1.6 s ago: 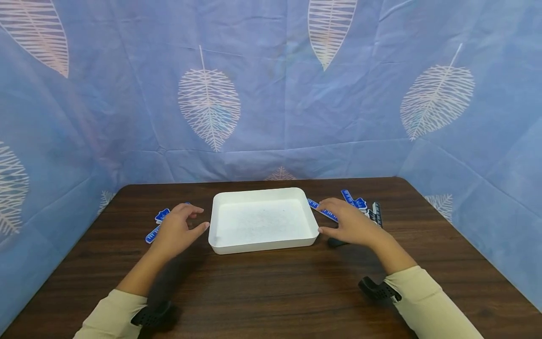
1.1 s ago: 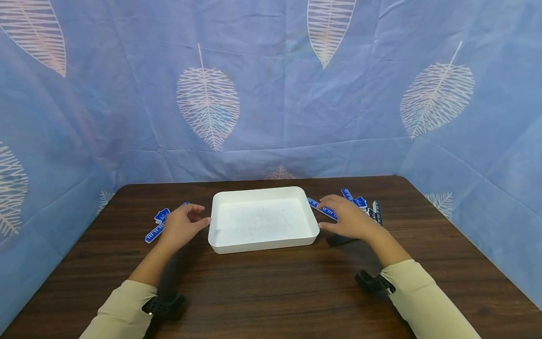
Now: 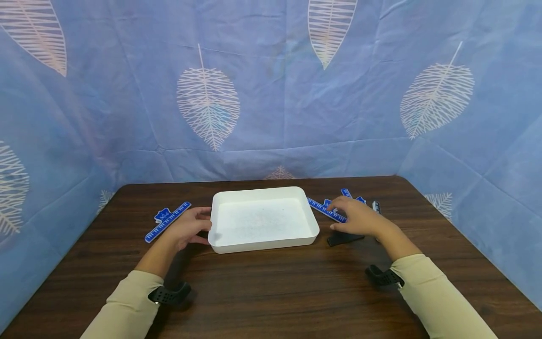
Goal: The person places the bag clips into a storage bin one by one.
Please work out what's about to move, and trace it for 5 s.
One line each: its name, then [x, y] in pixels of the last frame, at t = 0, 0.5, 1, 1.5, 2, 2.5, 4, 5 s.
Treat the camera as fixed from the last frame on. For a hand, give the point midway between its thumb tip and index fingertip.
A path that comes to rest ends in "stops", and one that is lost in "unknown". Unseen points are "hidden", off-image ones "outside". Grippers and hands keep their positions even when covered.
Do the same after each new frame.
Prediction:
black bag clip: [343, 237] [343, 237] [343, 237] [343, 237] [341, 236] [340, 236] [324, 214] [291, 212]
right hand: [335, 219] [343, 225] [343, 234] [342, 238] [345, 242] [345, 241] [330, 219] [297, 217]

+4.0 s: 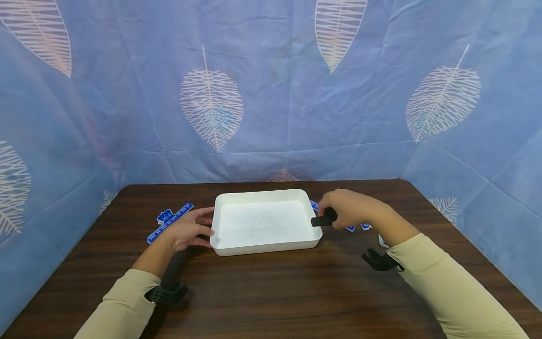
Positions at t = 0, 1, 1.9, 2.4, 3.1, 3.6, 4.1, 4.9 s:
black bag clip: [329, 218] [294, 216] [282, 216] stops
right hand: [334, 223] [300, 220] [288, 217] [285, 216] [284, 215] [283, 213] [285, 210] [296, 213]

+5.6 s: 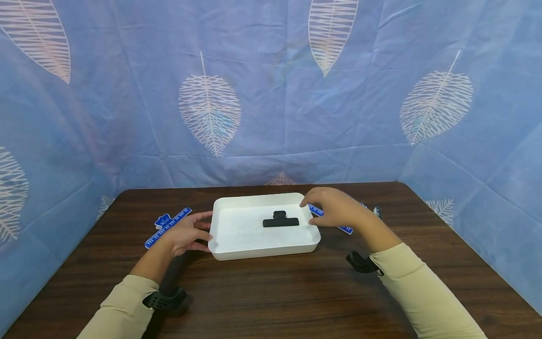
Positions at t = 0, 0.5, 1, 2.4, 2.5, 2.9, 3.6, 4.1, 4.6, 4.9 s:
blue piano-pattern clip: [329, 218] [329, 218] [329, 218] [330, 217] [329, 217] [330, 217] [332, 216] [333, 213] [332, 208] [330, 206]
right hand: [311, 215] [324, 215] [332, 212] [325, 215] [325, 215] [328, 215] [332, 215] [333, 212] [332, 208] [330, 206]

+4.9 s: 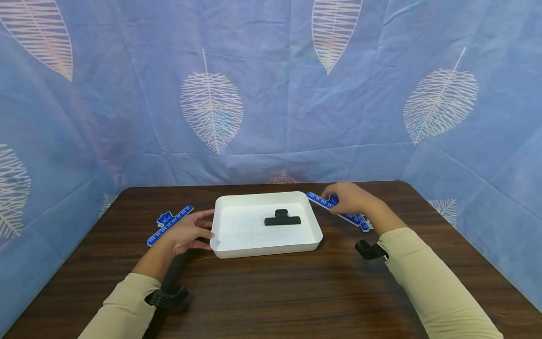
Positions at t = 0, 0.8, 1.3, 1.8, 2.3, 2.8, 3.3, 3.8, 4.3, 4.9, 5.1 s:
blue piano-pattern clip: [333, 205] [319, 204] [308, 205] [294, 209] [280, 214] [278, 217] [275, 218] [275, 226] stops
right hand: [332, 205] [317, 204] [306, 205] [293, 211] [280, 217] [279, 219] [276, 219] [272, 220] [271, 221] [277, 219] [281, 218]

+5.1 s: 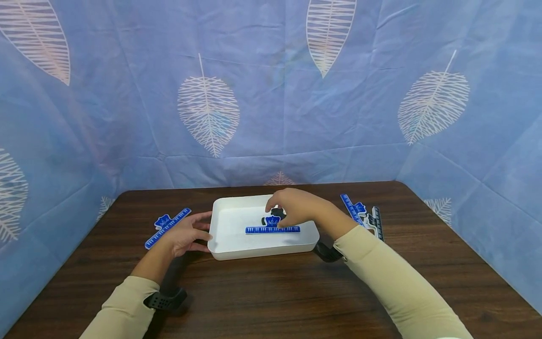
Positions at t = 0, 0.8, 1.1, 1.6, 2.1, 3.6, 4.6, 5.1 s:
right hand: [279, 219] [294, 222] [304, 222] [320, 221] [343, 219] [374, 225] [383, 230] [383, 230]

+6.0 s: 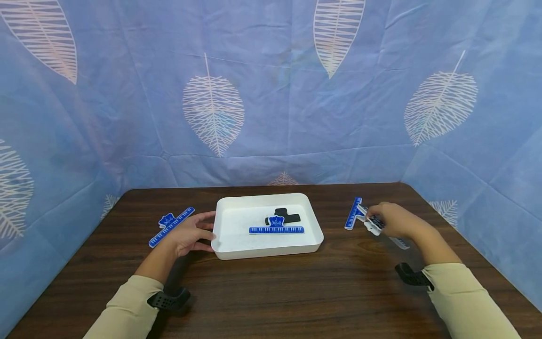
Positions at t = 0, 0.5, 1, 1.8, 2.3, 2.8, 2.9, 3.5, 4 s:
black-and-white piano-pattern clip: [380, 227] [368, 227] [356, 224] [337, 223] [321, 220] [304, 216] [300, 215] [285, 213] [276, 216]
right hand: [381, 227] [368, 227] [358, 225] [339, 224] [325, 221] [308, 217] [304, 216] [289, 212] [277, 217]

